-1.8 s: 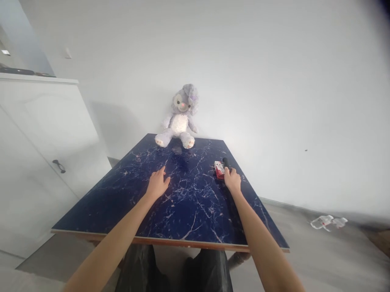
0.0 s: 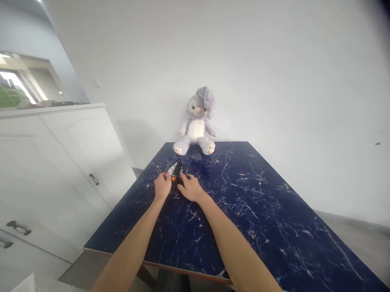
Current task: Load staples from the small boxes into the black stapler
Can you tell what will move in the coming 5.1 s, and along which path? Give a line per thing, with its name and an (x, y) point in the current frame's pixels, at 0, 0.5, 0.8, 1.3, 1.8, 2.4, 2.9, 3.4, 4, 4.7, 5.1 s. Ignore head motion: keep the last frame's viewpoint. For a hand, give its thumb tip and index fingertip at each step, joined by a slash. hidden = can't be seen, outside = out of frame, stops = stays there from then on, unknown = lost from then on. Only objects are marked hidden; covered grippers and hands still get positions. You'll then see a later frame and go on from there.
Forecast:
black stapler: (176, 172) (176, 174) (174, 174) (172, 178) (170, 179) (171, 183) (183, 181) (184, 181) (178, 183) (179, 183) (182, 185)
red and white staple box: hidden hidden hidden hidden hidden hidden (175, 173) (176, 172) (173, 170) (183, 172) (185, 173)
small white box with black picture: (172, 168) (172, 169) (173, 167) (175, 168) (175, 168) (162, 171) stops
left hand: (168, 175)/(168, 174) (168, 175)/(168, 174) (166, 175)/(167, 173) (163, 174)/(167, 173) (162, 175)/(166, 174) (162, 174)/(163, 175) (175, 179)/(174, 180) (175, 179)/(171, 183) (167, 174)/(170, 173) (175, 174)/(178, 176) (174, 174)/(176, 176)
right hand: (178, 185)/(180, 173) (177, 189)/(179, 176) (174, 193)/(174, 177) (181, 183)/(181, 172) (182, 164)/(183, 160) (182, 183)/(181, 174) (195, 179)/(193, 173) (197, 181)/(195, 174) (190, 184)/(187, 181) (189, 186)/(184, 182) (195, 173)/(188, 172)

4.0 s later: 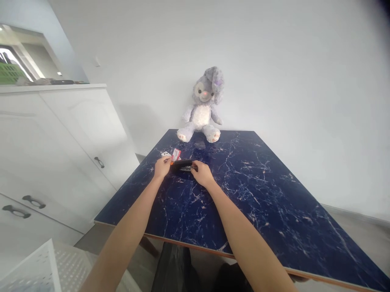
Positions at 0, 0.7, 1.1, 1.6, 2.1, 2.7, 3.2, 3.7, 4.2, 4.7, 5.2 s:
red and white staple box: (176, 155) (187, 157) (188, 158) (199, 159) (201, 162) (198, 153) (190, 158) (188, 160) (181, 153) stops
left hand: (170, 159)/(173, 158) (178, 159)/(181, 161) (178, 159)/(180, 160) (172, 155)/(176, 157) (175, 156)/(180, 158) (184, 158)/(186, 154) (184, 158)/(187, 153) (182, 157)/(183, 155) (173, 154)/(174, 151) stops
right hand: (193, 169)/(190, 165) (192, 170)/(187, 167) (199, 159)/(191, 157) (201, 161)/(200, 160) (204, 166)/(203, 164) (195, 158)/(203, 146) (192, 163)/(195, 150) (198, 158)/(197, 155) (199, 165)/(195, 163) (201, 170)/(196, 166) (203, 171)/(194, 168)

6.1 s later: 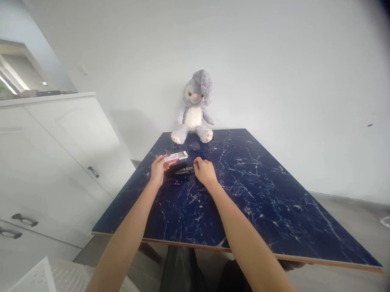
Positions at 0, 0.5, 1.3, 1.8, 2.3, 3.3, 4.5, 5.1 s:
black stapler: (179, 170) (179, 170) (179, 170) (179, 170) (178, 169) (198, 169) (181, 169) (181, 169)
red and white staple box: (175, 157) (181, 161) (185, 159) (185, 158) (161, 162) (155, 168) (173, 157) (171, 166)
left hand: (168, 160)/(169, 156) (175, 160)/(177, 157) (178, 160)/(179, 157) (181, 161)/(180, 156) (159, 160)/(158, 160) (185, 169)/(185, 169) (175, 163)/(173, 156) (168, 162)/(163, 154)
right hand: (196, 165)/(194, 163) (195, 156)/(195, 157) (201, 154)/(198, 155) (193, 160)/(192, 154) (199, 168)/(199, 161) (207, 161)/(204, 160) (202, 162)/(197, 163) (202, 163)/(204, 157)

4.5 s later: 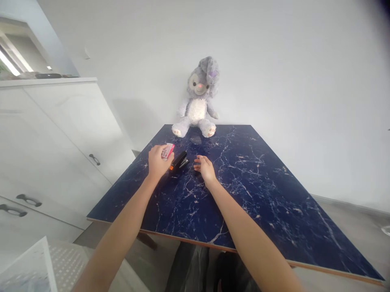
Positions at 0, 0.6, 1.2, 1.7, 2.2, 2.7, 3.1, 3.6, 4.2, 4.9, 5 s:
black stapler: (179, 162) (179, 162) (179, 162) (178, 162) (201, 178) (207, 168) (206, 171) (209, 171) (202, 166) stops
red and white staple box: (170, 150) (168, 159) (166, 166) (175, 173) (187, 182) hidden hidden hidden hidden (174, 179) (174, 179)
red and white staple box: hidden (168, 158) (168, 158) (176, 159) (185, 159) (196, 160) stops
red-edged staple box with printed label: hidden (186, 168) (186, 168) (187, 166) (210, 185) (209, 191) stops
small white box with black picture: (165, 152) (164, 150) (164, 151) (179, 150) (208, 162) (215, 159) (220, 160) (218, 163) (225, 167) (220, 183) (220, 183)
left hand: (173, 156)/(171, 149) (165, 155)/(161, 146) (163, 153)/(165, 151) (175, 155)/(179, 153) (200, 171)/(207, 163) (196, 178)/(201, 168) (193, 179)/(200, 173) (196, 172)/(201, 168) (194, 172)/(193, 169) (190, 165)/(188, 168) (192, 166)/(189, 170)
right hand: (200, 157)/(196, 157) (200, 158)/(203, 152) (196, 164)/(196, 156) (197, 165)/(196, 154) (219, 175)/(209, 160) (222, 171)/(216, 165) (227, 172)/(215, 162) (224, 171)/(214, 161) (222, 172)/(218, 162) (214, 175)/(210, 165) (214, 176)/(210, 166)

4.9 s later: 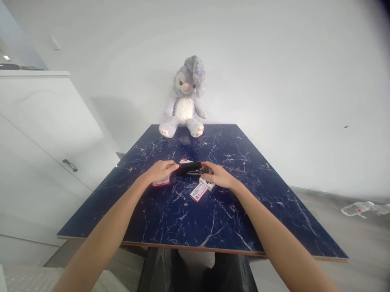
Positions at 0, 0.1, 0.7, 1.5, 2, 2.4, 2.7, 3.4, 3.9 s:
red and white staple box: (161, 182) (161, 182) (161, 182) (161, 182) (173, 184) (174, 188) (174, 192) (191, 165) (189, 168)
left hand: (178, 168)/(177, 170) (180, 168)/(178, 172) (180, 171)/(179, 175) (178, 163)/(174, 168) (177, 158)/(180, 159) (187, 169)/(189, 162) (187, 178)/(193, 169) (174, 159)/(181, 158) (182, 164)/(190, 167)
right hand: (203, 176)/(199, 166) (203, 177)/(199, 168) (205, 178)/(206, 177) (194, 185)/(196, 187) (182, 194)/(176, 184) (182, 192)/(178, 189) (180, 198)/(176, 191) (193, 174)/(191, 163) (193, 174)/(190, 166)

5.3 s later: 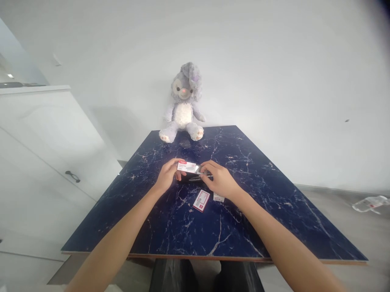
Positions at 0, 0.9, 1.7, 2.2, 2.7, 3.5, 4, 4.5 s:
left hand: (179, 163)/(184, 162) (178, 163)/(184, 161) (179, 162)/(182, 159) (182, 164)/(183, 161) (185, 165)/(185, 162) (183, 164)/(183, 161) (188, 169)/(190, 165) (192, 171)/(192, 163)
right hand: (204, 174)/(201, 173) (205, 170)/(201, 169) (203, 177)/(201, 176) (208, 171)/(203, 173) (210, 171)/(204, 170) (218, 157)/(215, 158) (206, 165)/(204, 164) (208, 162)/(211, 162)

